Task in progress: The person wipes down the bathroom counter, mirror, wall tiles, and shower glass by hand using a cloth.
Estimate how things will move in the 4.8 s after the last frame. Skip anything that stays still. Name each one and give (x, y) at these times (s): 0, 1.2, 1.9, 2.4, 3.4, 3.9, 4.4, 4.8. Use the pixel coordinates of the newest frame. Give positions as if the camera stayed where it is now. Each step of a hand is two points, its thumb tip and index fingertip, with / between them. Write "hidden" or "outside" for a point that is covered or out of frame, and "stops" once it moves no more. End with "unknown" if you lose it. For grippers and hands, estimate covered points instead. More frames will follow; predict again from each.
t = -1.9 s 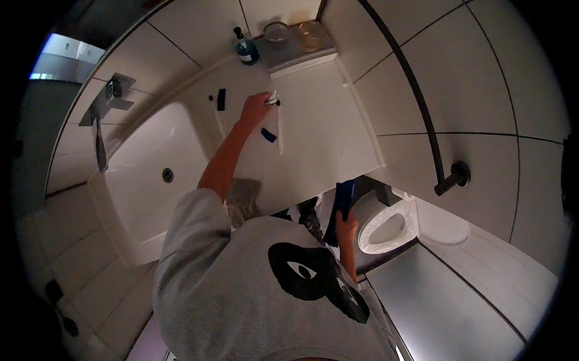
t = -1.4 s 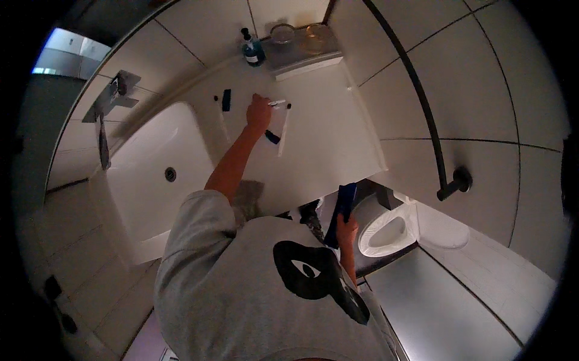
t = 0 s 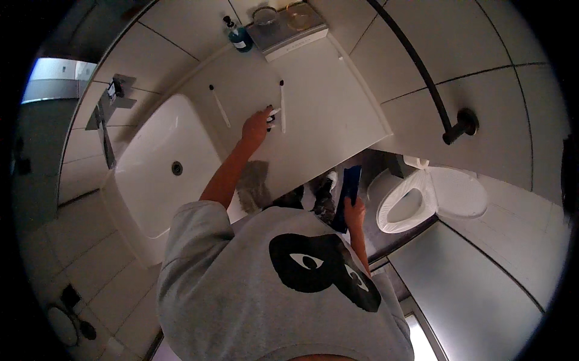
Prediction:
long dark blue package: (348, 193) (368, 200) (409, 200) (411, 178) (399, 150) hidden hidden hidden
small white toothpaste tubes: (273, 115) (326, 190) (424, 193) (413, 140) hidden hidden hidden hidden
left hand: (266, 121)/(270, 105) (326, 193)/(319, 193) (426, 193)/(422, 195) (416, 139)/(414, 141) (414, 126)/(414, 122) (417, 123)/(418, 118) (451, 211)/(452, 207) (386, 226)/(376, 223)
right hand: (346, 195)/(349, 198) (372, 199)/(368, 199) (413, 201)/(412, 200) (416, 180)/(413, 180) (405, 149)/(403, 152) (403, 155)/(399, 154) (389, 206)/(387, 203) (382, 208)/(379, 207)

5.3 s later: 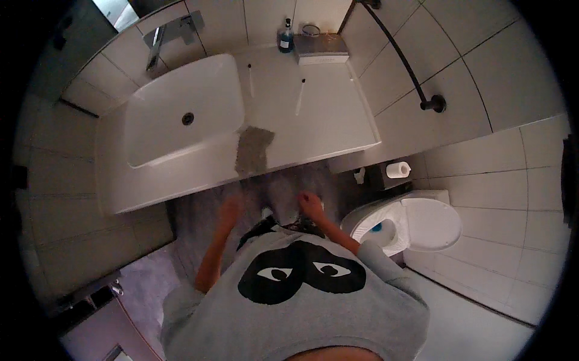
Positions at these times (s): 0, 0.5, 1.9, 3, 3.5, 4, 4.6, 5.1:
white toothbrush with dark bristles: (300, 97) (306, 97) (322, 168) (397, 199) (401, 191) hidden hidden hidden
white toothbrush with dark bristles: (251, 79) (251, 79) (319, 168) (402, 197) (405, 189) hidden hidden hidden
left hand: (239, 201)/(241, 195) (229, 218)/(229, 214) (238, 238)/(240, 237) (250, 232)/(246, 227) (304, 217)/(303, 220) (284, 239)/(284, 240) (294, 232)/(296, 229) (288, 216)/(289, 216)
right hand: (302, 192)/(302, 190) (296, 103)/(305, 98) (320, 171)/(318, 174) (390, 198)/(387, 199) (395, 188)/(392, 188) (392, 189)/(385, 189) (336, 227)/(334, 228) (349, 214)/(345, 214)

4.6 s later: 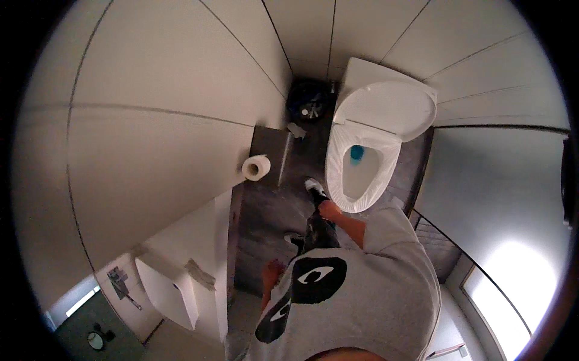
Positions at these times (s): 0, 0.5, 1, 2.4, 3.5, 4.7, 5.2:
grey cleaning cloth: (201, 275) (201, 275) (201, 275) (195, 246) (196, 238) (193, 222) (163, 277)
left hand: (282, 267)/(283, 262) (269, 261)/(270, 258) (226, 289)/(220, 287) (195, 238)/(187, 235) (197, 230)/(190, 232) (180, 225)/(182, 217) (147, 272)/(137, 262)
right hand: (319, 207)/(320, 207) (298, 212)/(298, 213) (257, 263)/(261, 263) (177, 155)/(173, 153) (309, 188)/(311, 185) (326, 189)/(326, 191) (324, 184)/(326, 183)

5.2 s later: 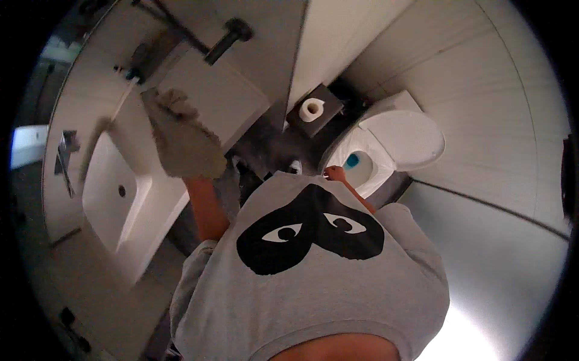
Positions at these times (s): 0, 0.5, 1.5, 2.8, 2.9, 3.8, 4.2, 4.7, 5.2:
grey cleaning cloth: (184, 137) (205, 144) (239, 118) (181, 158) (186, 154) (155, 137) (171, 130) (141, 122) (142, 128)
left hand: (169, 118)/(170, 98) (185, 142)/(190, 125) (254, 118)/(254, 100) (195, 144)/(184, 138) (203, 141)/(192, 133) (152, 123)/(141, 122) (186, 119)/(177, 112) (141, 108)/(134, 108) (144, 116)/(137, 112)
right hand: (324, 166)/(324, 167) (317, 162)/(317, 165) (282, 171)/(281, 175) (287, 161)/(287, 162) (286, 160)/(286, 161) (250, 152)/(248, 149) (235, 157)/(235, 154) (238, 160)/(239, 158) (237, 156)/(235, 155)

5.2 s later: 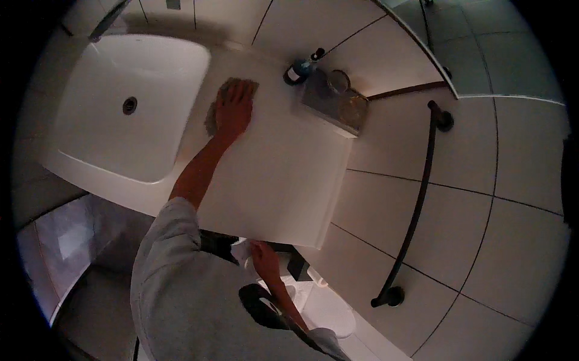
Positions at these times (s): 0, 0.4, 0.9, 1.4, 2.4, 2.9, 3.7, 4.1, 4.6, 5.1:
grey cleaning cloth: (231, 102) (237, 179) (236, 179) (136, 174) (117, 167) (233, 193) (244, 197) (170, 186) (166, 184) (75, 141)
left hand: (248, 98)/(250, 84) (255, 186)/(264, 173) (257, 181)/(256, 164) (147, 174)/(142, 157) (134, 168)/(129, 152) (245, 210)/(255, 196) (260, 206)/(265, 189) (187, 189)/(177, 172) (184, 189)/(179, 170) (82, 137)/(79, 124)
right hand: (255, 245)/(254, 239) (257, 249)/(258, 243) (255, 269)/(255, 264) (243, 264)/(245, 261) (204, 240)/(203, 239) (206, 263)/(205, 262) (254, 266)/(250, 265) (248, 249)/(244, 252) (239, 227)/(239, 229) (244, 233)/(247, 228)

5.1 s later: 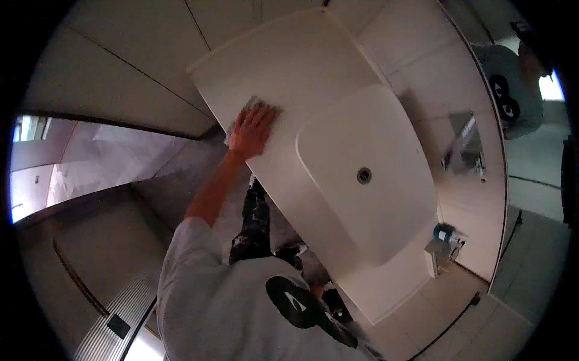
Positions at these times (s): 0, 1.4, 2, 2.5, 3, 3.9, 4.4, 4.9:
grey cleaning cloth: (253, 121) (354, 84) (338, 41) (308, 30) (299, 103) (39, 128) hidden hidden
left hand: (267, 127)/(271, 110) (362, 90)/(374, 86) (352, 51)/(360, 42) (317, 34)/(325, 25) (299, 109)/(310, 100) unknown
right hand: (312, 280)/(316, 277) (299, 233)/(281, 235) (299, 231)/(284, 234) (270, 243)/(283, 233) (308, 218)/(286, 217) (235, 160)/(234, 164) (109, 80)/(118, 38) (124, 72)/(135, 36)

